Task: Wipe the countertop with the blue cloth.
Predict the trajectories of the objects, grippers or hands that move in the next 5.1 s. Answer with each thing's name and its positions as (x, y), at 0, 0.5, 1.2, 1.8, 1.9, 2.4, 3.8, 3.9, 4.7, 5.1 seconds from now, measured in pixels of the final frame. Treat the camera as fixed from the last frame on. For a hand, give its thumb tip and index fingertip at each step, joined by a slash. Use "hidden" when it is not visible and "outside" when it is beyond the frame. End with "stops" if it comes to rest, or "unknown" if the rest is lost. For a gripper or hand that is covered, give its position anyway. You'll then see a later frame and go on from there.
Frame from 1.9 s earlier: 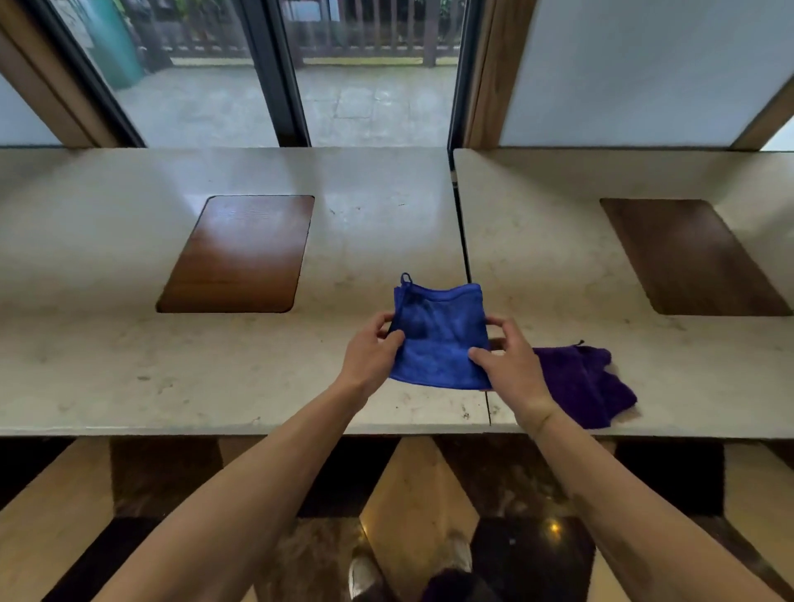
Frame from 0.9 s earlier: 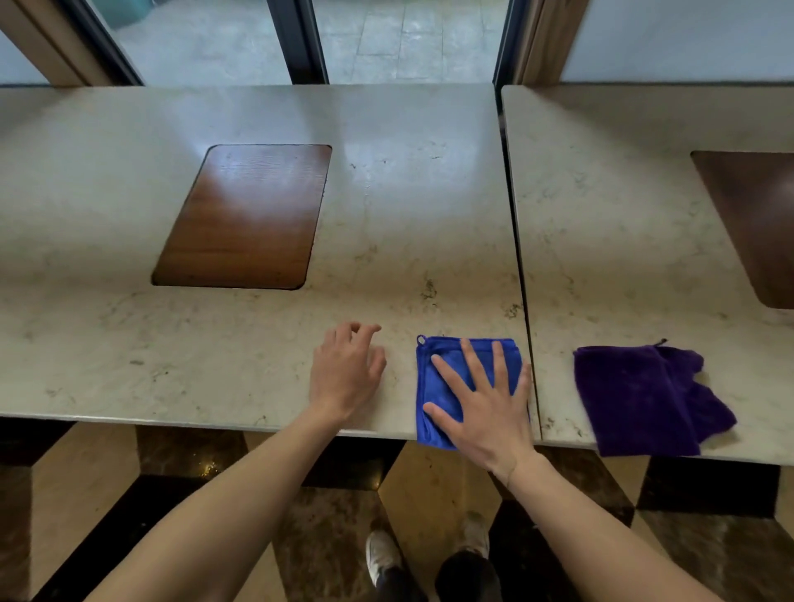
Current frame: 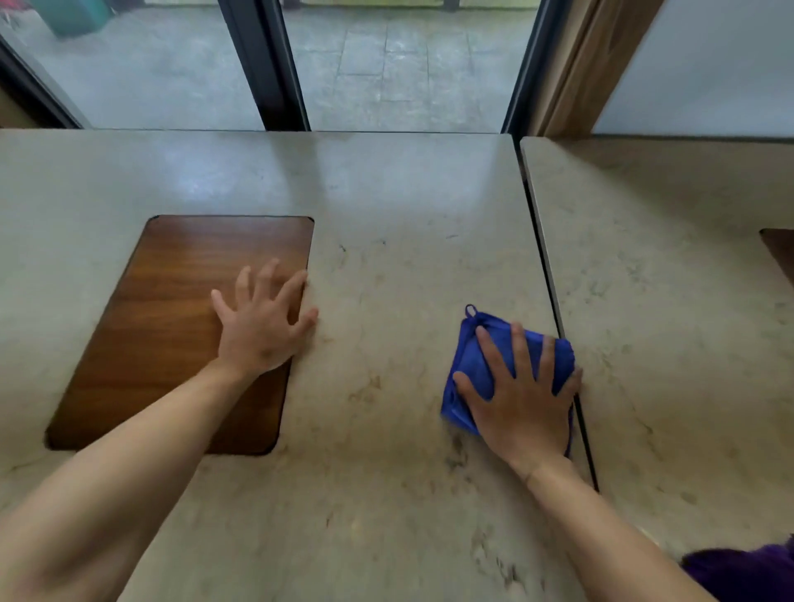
blue cloth: (511, 379) (484, 156) (404, 255) (338, 595) (368, 496) (391, 188) (180, 561) (197, 507) (283, 159) (210, 198)
left hand: (315, 310)/(304, 276) (314, 310)/(303, 276) (315, 303)/(304, 268) (235, 296)/(231, 265) (220, 284)/(215, 253) (234, 260)/(234, 227) (135, 309)/(138, 274) (134, 290)/(135, 254) (142, 275)/(143, 241) (127, 267)/(130, 234)
right hand: (461, 365)/(486, 323) (449, 151)/(470, 136) (364, 274)/(368, 241) (270, 595)/(296, 514) (305, 500)/(328, 439) (351, 178)/(360, 156) (130, 554)/(154, 491) (143, 510)/(167, 448) (251, 146)/(260, 130) (170, 192)/(168, 171)

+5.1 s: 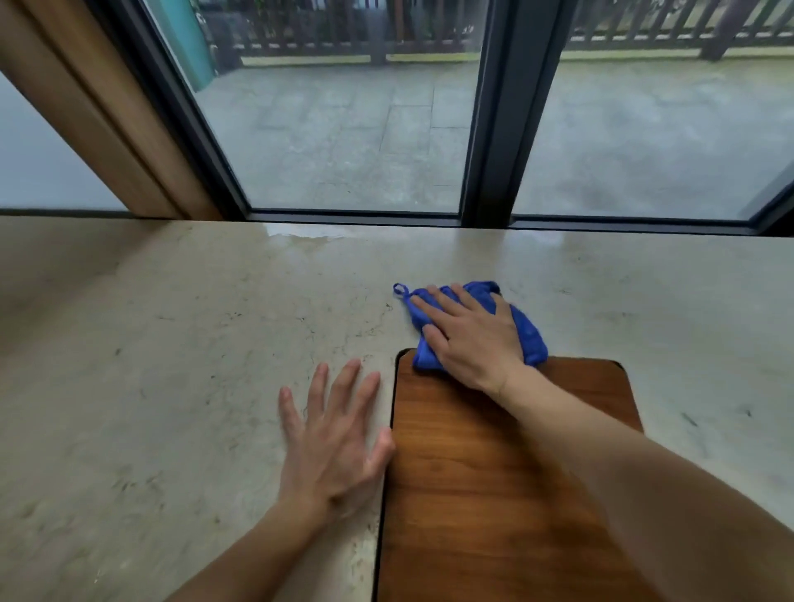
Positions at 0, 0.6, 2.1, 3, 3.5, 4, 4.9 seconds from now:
blue cloth: (474, 328) outside (379, 312) outside (330, 473) (343, 241) outside
left hand: (385, 428)/(373, 373) (308, 572)/(311, 503) (266, 405)/(266, 359) (164, 538)/(173, 473) (151, 484)/(175, 414) (169, 492)/(184, 423) outside/(16, 482)
right hand: (426, 319)/(414, 288) outside (335, 309)/(331, 281) outside (289, 424)/(311, 383) (311, 223)/(325, 219) outside

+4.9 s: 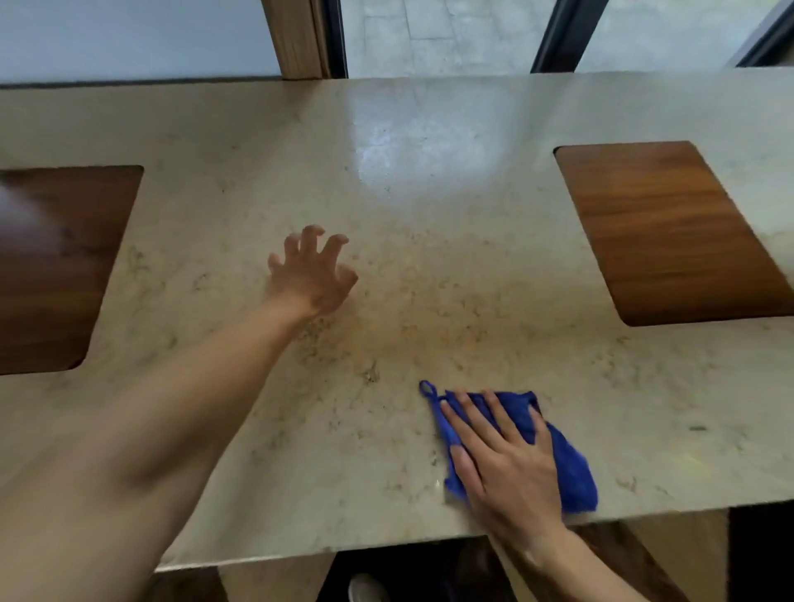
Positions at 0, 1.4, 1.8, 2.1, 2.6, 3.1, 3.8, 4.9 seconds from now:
blue cloth: (514, 452) (371, 92) (388, 194) (412, 418) (335, 446) (362, 182) (298, 126) (215, 340)
left hand: (347, 267)/(339, 240) (317, 205)/(305, 175) (310, 202)/(303, 180) (299, 248)/(296, 228) (257, 255)/(255, 226) (240, 194)/(236, 169) (227, 189)/(225, 173) (119, 224)/(115, 199)
right hand: (456, 450)/(448, 405) (340, 89)/(334, 78) (350, 204)/(341, 182) (362, 422)/(354, 381) (285, 412)/(295, 377) (331, 165)/(332, 142) (257, 126)/(252, 113) (169, 325)/(184, 293)

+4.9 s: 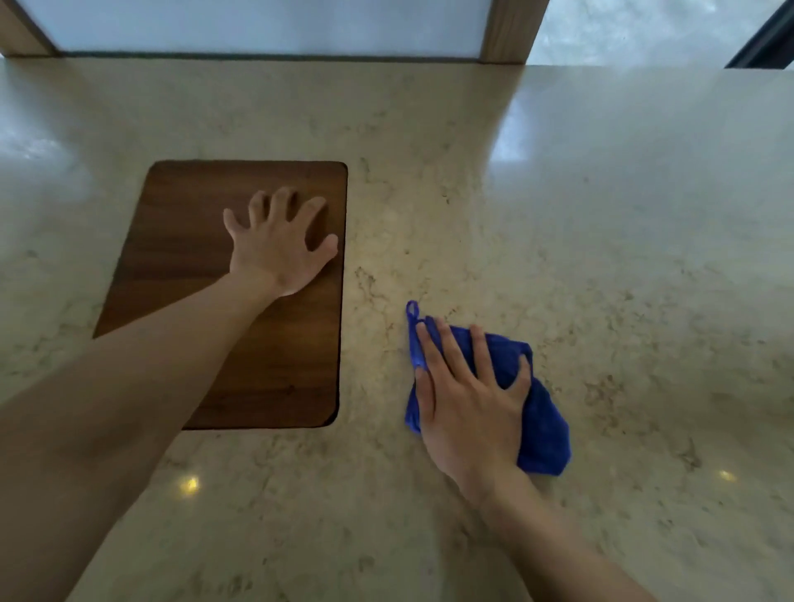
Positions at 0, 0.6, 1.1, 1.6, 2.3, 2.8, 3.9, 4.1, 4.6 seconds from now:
blue cloth: (486, 395) (469, 97) (416, 218) outside (382, 147) (413, 150) outside outside outside
left hand: (334, 235)/(319, 203) (334, 238)/(318, 203) (329, 234)/(313, 202) (292, 285)/(277, 248) (286, 240)/(275, 208) (284, 238)/(272, 206) outside outside outside
right hand: (425, 371)/(429, 329) (434, 81)/(437, 62) (364, 227)/(354, 199) outside/(320, 539) (342, 123)/(342, 101) (364, 141)/(353, 121) outside outside outside

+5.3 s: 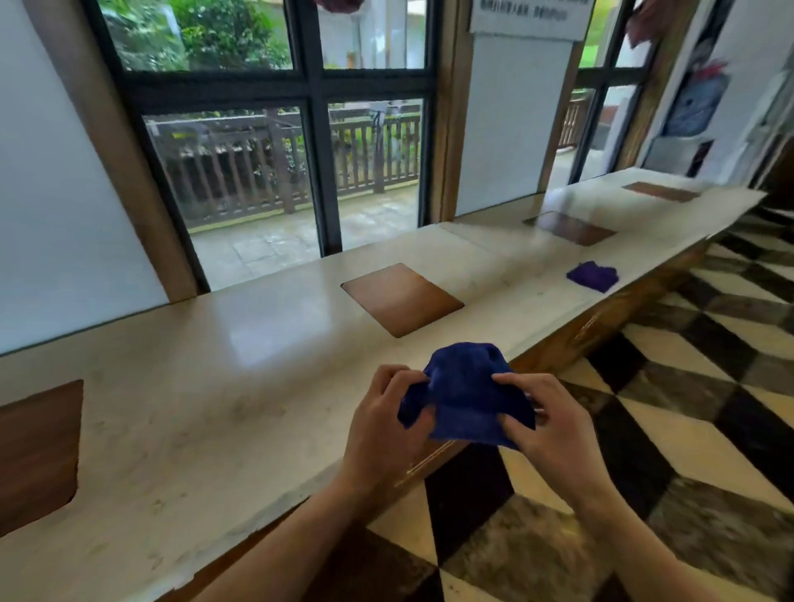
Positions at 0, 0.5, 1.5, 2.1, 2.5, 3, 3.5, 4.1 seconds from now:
blue cloth: (466, 392) (664, 360) (646, 234) (680, 195) (645, 185) (588, 182) (556, 195) (555, 235)
left hand: (441, 403)/(435, 377) (625, 352)/(626, 334) (624, 231)/(627, 222) (661, 195)/(660, 187) (631, 185)/(631, 177) (576, 182)/(571, 178) (551, 194)/(543, 193) (545, 232)/(539, 229)
right hand: (507, 420)/(505, 376) (695, 384)/(704, 354) (665, 247)/(672, 228) (695, 203)/(699, 188) (655, 194)/(658, 181) (595, 188)/(594, 176) (563, 199)/(557, 188) (560, 234)/(551, 226)

